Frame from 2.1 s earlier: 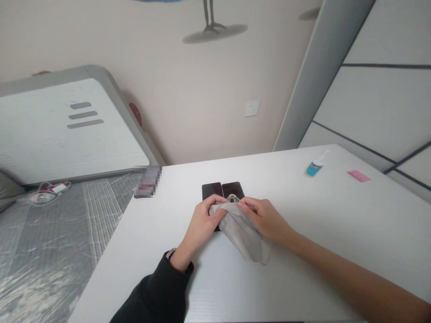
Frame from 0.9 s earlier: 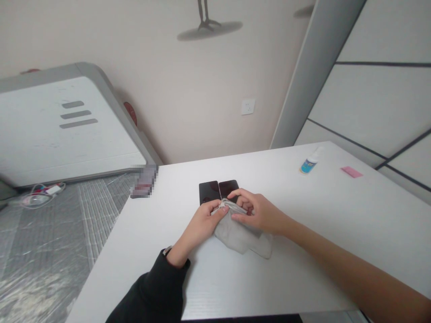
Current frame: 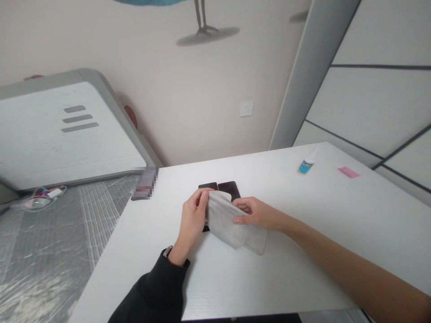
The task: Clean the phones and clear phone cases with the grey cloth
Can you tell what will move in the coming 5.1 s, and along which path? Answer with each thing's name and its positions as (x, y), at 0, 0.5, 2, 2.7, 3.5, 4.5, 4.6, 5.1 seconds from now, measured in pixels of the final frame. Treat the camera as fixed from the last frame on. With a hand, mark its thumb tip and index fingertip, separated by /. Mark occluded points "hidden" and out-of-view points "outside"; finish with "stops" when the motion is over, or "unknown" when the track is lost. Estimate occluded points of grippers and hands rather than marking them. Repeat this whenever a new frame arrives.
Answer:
grey cloth: (231, 223) (235, 228) (225, 207) (226, 213) (226, 214) (218, 216) (218, 216) (221, 217)
clear phone case: (241, 224) (237, 229) (224, 198) (227, 206) (227, 208) (215, 203) (218, 208) (219, 205)
left hand: (208, 191)/(215, 193) (226, 205)/(223, 216) (217, 196)/(220, 195) (220, 200)/(220, 205) (217, 202)/(209, 209) (217, 202)/(211, 195) (215, 203)/(211, 204) (218, 199)/(219, 191)
right hand: (231, 223)/(234, 217) (229, 212)/(233, 217) (241, 190)/(235, 188) (244, 184)/(236, 196) (242, 188)/(232, 200) (230, 220)/(217, 210) (227, 220)/(218, 219) (237, 212)/(230, 214)

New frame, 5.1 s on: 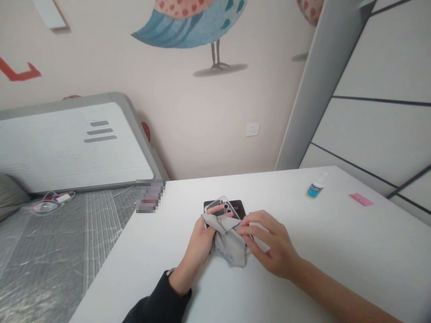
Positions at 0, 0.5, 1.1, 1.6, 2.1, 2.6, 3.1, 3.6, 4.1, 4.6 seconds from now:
grey cloth: (228, 239) (230, 233) (224, 243) (231, 242) (249, 223) (271, 209) (231, 227) (226, 225) (232, 238) (230, 240)
clear phone case: (226, 224) (231, 224) (223, 224) (232, 230) (243, 237) (240, 228) (227, 229) (223, 226) (229, 235) (220, 231)
left hand: (225, 218)/(226, 209) (226, 218)/(232, 212) (205, 204)/(224, 196) (219, 211)/(240, 206) (254, 236)/(249, 218) (239, 222)/(235, 206) (219, 208)/(226, 198) (213, 206)/(221, 197) (222, 214)/(234, 210) (215, 207)/(222, 198)
right hand: (245, 235)/(238, 236) (242, 236)/(230, 217) (237, 247)/(218, 237) (223, 267)/(226, 219) (243, 214)/(242, 219) (277, 202)/(263, 206) (236, 248)/(223, 221) (234, 253)/(223, 241) (231, 244)/(221, 221) (229, 260)/(221, 243)

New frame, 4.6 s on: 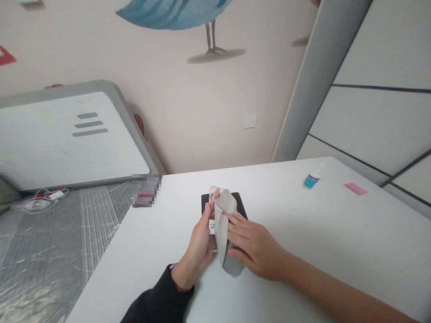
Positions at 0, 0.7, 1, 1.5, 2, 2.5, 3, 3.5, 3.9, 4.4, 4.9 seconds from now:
grey cloth: (227, 231) (233, 231) (236, 240) (236, 250) (234, 237) (232, 236) (237, 250) (236, 247) (230, 236) (231, 234) (223, 237)
clear phone case: (218, 223) (221, 233) (221, 238) (219, 246) (219, 236) (219, 235) (226, 248) (223, 244) (218, 232) (226, 230) (215, 222)
left hand: (212, 200)/(219, 191) (220, 206)/(232, 211) (223, 211)/(237, 217) (226, 212)/(242, 223) (219, 206)/(237, 205) (223, 208)/(237, 215) (233, 219)/(243, 217) (231, 219)/(235, 207) (215, 203)/(222, 195) (223, 207)/(221, 192) (207, 199)/(201, 191)
right hand: (227, 252)/(218, 235) (233, 238)/(226, 229) (239, 226)/(228, 223) (234, 237)/(228, 229) (240, 224)/(230, 215) (240, 229)/(227, 217) (238, 233)/(229, 224) (231, 244)/(225, 218) (227, 261)/(219, 224) (221, 252)/(223, 207) (212, 282)/(216, 220)

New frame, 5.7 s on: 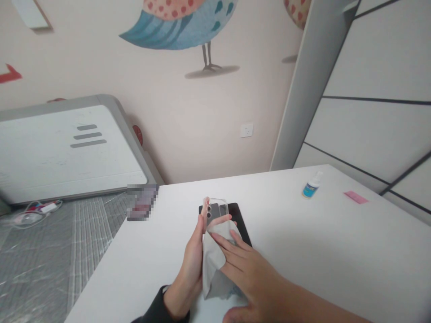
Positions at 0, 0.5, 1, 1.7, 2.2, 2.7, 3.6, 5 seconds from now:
grey cloth: (218, 261) (217, 261) (223, 255) (229, 255) (235, 240) (252, 221) (226, 253) (221, 278)
clear phone case: (217, 233) (199, 233) (213, 235) (220, 252) (220, 251) (221, 252) (226, 257) (216, 281)
left hand: (203, 211)/(207, 202) (187, 210)/(186, 198) (203, 212)/(205, 201) (222, 222)/(234, 221) (227, 224)/(235, 213) (233, 232)/(218, 208) (211, 215)/(224, 212) (198, 263)/(199, 243)
right hand: outside/(205, 261) (218, 305)/(207, 259) (220, 277)/(216, 237) (222, 269)/(219, 232) (238, 236)/(231, 211) (254, 207)/(248, 207) (218, 288)/(223, 269) outside/(206, 276)

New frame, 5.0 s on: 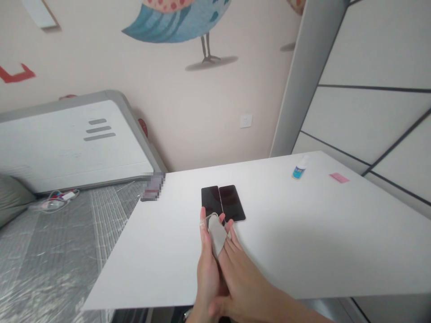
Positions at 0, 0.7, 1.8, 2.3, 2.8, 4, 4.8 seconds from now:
grey cloth: (218, 235) (216, 265) (278, 240) (260, 204) (241, 189) (228, 184) (228, 199)
clear phone case: (215, 239) (214, 238) (256, 203) stops
phone with black screen and white back: (211, 202) (211, 202) (212, 207) (208, 207) (205, 200) (214, 197) (222, 212)
left hand: (200, 225)/(201, 214) (194, 219)/(200, 209) (209, 202)/(202, 190) (206, 203)/(203, 194) (205, 213)/(198, 201) (216, 211)/(198, 179) (221, 208)/(216, 193)
right hand: (199, 308)/(206, 233) (213, 295)/(202, 261) (273, 223)/(275, 238) (254, 192)/(261, 207) (240, 180)/(238, 184) (222, 204)/(225, 194) (222, 206)/(222, 213)

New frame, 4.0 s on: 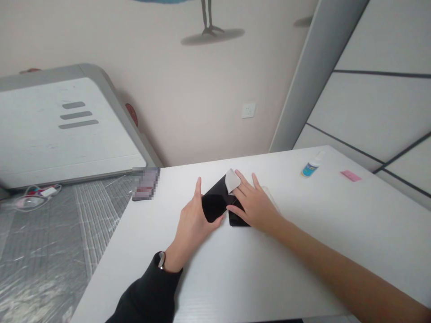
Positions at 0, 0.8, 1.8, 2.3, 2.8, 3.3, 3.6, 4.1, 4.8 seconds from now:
grey cloth: (233, 182) (235, 202) (217, 223) (222, 207) (229, 193) (211, 224) (218, 211) (229, 201) (237, 228)
phone with black screen and white back: (218, 198) (227, 215) (216, 204) (222, 211) (226, 214) (209, 202) (220, 206) (228, 215) (231, 232)
left hand: (220, 213)/(198, 178) (228, 213)/(219, 193) (203, 189)/(216, 186) (206, 193)/(227, 197) (214, 197)/(228, 197) (194, 188)/(220, 190) (204, 193)/(223, 192) (216, 202)/(237, 203) (220, 202)/(245, 232)
right hand: (226, 205)/(228, 193) (230, 211)/(228, 217) (222, 249)/(209, 239) (210, 270)/(209, 220) (216, 231)/(220, 196) (210, 284)/(208, 243) (208, 254)/(211, 219) (228, 211)/(220, 201) (236, 225)/(238, 216)

